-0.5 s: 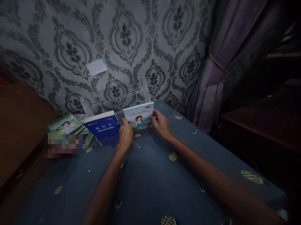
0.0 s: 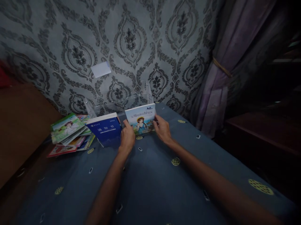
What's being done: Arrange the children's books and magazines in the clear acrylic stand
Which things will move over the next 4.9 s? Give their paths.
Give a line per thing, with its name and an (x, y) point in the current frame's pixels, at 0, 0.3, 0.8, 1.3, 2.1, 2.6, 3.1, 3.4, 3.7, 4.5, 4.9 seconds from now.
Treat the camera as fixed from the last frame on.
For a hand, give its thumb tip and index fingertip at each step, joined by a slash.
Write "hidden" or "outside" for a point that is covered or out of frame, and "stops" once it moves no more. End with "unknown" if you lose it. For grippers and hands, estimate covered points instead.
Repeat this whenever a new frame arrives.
left hand: (131, 127)/(129, 123) (131, 129)/(129, 123) (132, 135)/(128, 122) (127, 136)/(127, 126) (133, 138)/(133, 127) (131, 136)/(128, 125) (130, 138)/(126, 125) (136, 137)/(130, 124) (135, 138)/(129, 126) (137, 137)/(134, 126) (135, 137)/(134, 128)
right hand: (153, 121)/(150, 115) (153, 122)/(150, 115) (152, 122)/(150, 117) (151, 122)/(150, 119) (155, 121)/(155, 118) (151, 122)/(151, 121) (149, 122)/(148, 122) (151, 121)/(149, 120) (151, 122)/(149, 120) (155, 121)/(153, 117) (155, 122)/(154, 118)

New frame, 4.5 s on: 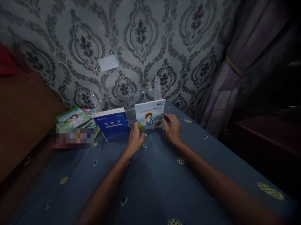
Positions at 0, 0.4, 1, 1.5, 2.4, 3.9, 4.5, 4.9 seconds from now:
light blue book with straw-hat girl: (150, 116) (151, 116) (155, 118) (154, 119) (148, 116) (140, 117) (143, 117) (144, 118)
left hand: (143, 133)/(141, 122) (141, 134)/(140, 124) (92, 132)/(96, 130) (72, 128)/(73, 124) stops
right hand: (163, 119)/(160, 114) (162, 120)/(161, 115) (160, 123)/(164, 120) (160, 124)/(164, 120) (156, 111)/(159, 112) (151, 116)/(152, 116) (150, 118)/(152, 116) (153, 119)/(154, 116)

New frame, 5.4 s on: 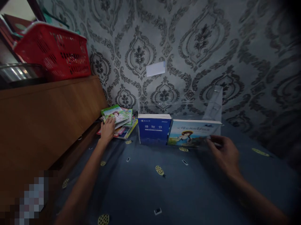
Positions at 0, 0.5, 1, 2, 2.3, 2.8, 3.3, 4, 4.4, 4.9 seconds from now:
teal book with girl in meadow: (116, 116) (117, 119) (118, 134) (140, 185) (142, 187) (143, 187) (141, 182) stops
left hand: (115, 124)/(117, 119) (113, 129)/(116, 123) (112, 152)/(116, 141) (130, 172)/(133, 161) (133, 172)/(134, 159) (135, 172)/(135, 159) (139, 169)/(137, 156) (153, 189)/(160, 181) outside (146, 216)/(148, 186)
right hand: (207, 139)/(212, 139) (172, 153)/(175, 160) (127, 133)/(125, 135) (133, 175)/(133, 160) (127, 175)/(132, 155) (138, 171)/(144, 155) (151, 158)/(148, 150) (153, 155)/(150, 148) (152, 157)/(150, 149) (150, 160)/(148, 151)

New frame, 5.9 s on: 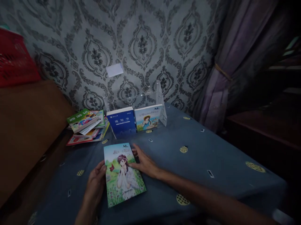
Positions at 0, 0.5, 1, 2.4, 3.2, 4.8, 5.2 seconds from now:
teal book with girl in meadow: (123, 173) (139, 145) (153, 113) (148, 116) stops
green Journey to the West book: (82, 119) (82, 119) (82, 119) (82, 119) (82, 119) (82, 121) (84, 127)
left hand: (110, 165)/(109, 160) (127, 144)/(125, 142) (139, 113)/(141, 113) (137, 124)/(137, 119) (142, 130)/(144, 124) (74, 129)/(74, 131) (79, 136)/(78, 135)
right hand: (128, 166)/(129, 145) (148, 145)/(144, 146) (163, 112)/(159, 109) (157, 115)/(156, 109) (157, 116)/(155, 109) (145, 134)/(152, 140) (130, 142)/(134, 147)

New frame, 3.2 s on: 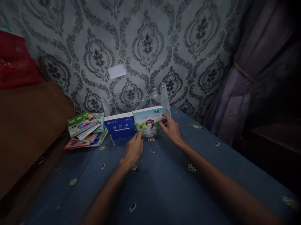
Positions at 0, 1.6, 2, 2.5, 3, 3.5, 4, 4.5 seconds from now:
green Journey to the West book: (81, 122) (79, 125) (80, 131) (97, 156) (107, 168) (118, 184) stops
left hand: (142, 139)/(145, 132) (70, 133)/(70, 135) (74, 141)/(74, 139) (86, 178)/(88, 163) (85, 162)/(94, 159) (100, 172)/(99, 163) (97, 176)/(100, 166) (98, 175)/(100, 166)
right hand: (160, 123)/(159, 115) (145, 144)/(153, 151) (126, 152)/(131, 158) (102, 156)/(103, 151) (111, 163)/(111, 162) (124, 168)/(127, 162) (101, 177)/(96, 171) (120, 159)/(117, 151)

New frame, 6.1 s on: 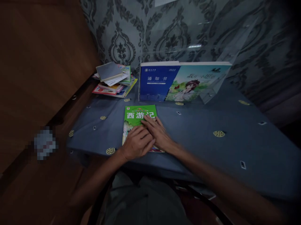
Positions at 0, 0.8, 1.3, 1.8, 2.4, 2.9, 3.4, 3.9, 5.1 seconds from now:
small gray booklet: (109, 71) (109, 71) (109, 71) (109, 71) (109, 69) (105, 62) (107, 64) (113, 67) (113, 67)
left hand: (153, 139)/(152, 142) (129, 119)/(126, 112) (130, 114)/(129, 115) (123, 109)/(123, 109) (112, 78)/(108, 75) (101, 68)/(101, 72) (106, 72)/(106, 74) (130, 107)/(132, 102) (128, 114)/(125, 107)
right hand: (145, 130)/(139, 121) (147, 131)/(147, 120) (146, 130)/(147, 118) (146, 123)/(144, 116) (147, 123)/(145, 117) (147, 123)/(145, 117) (147, 123)/(145, 117) (145, 122)/(141, 116) (145, 132)/(145, 118)

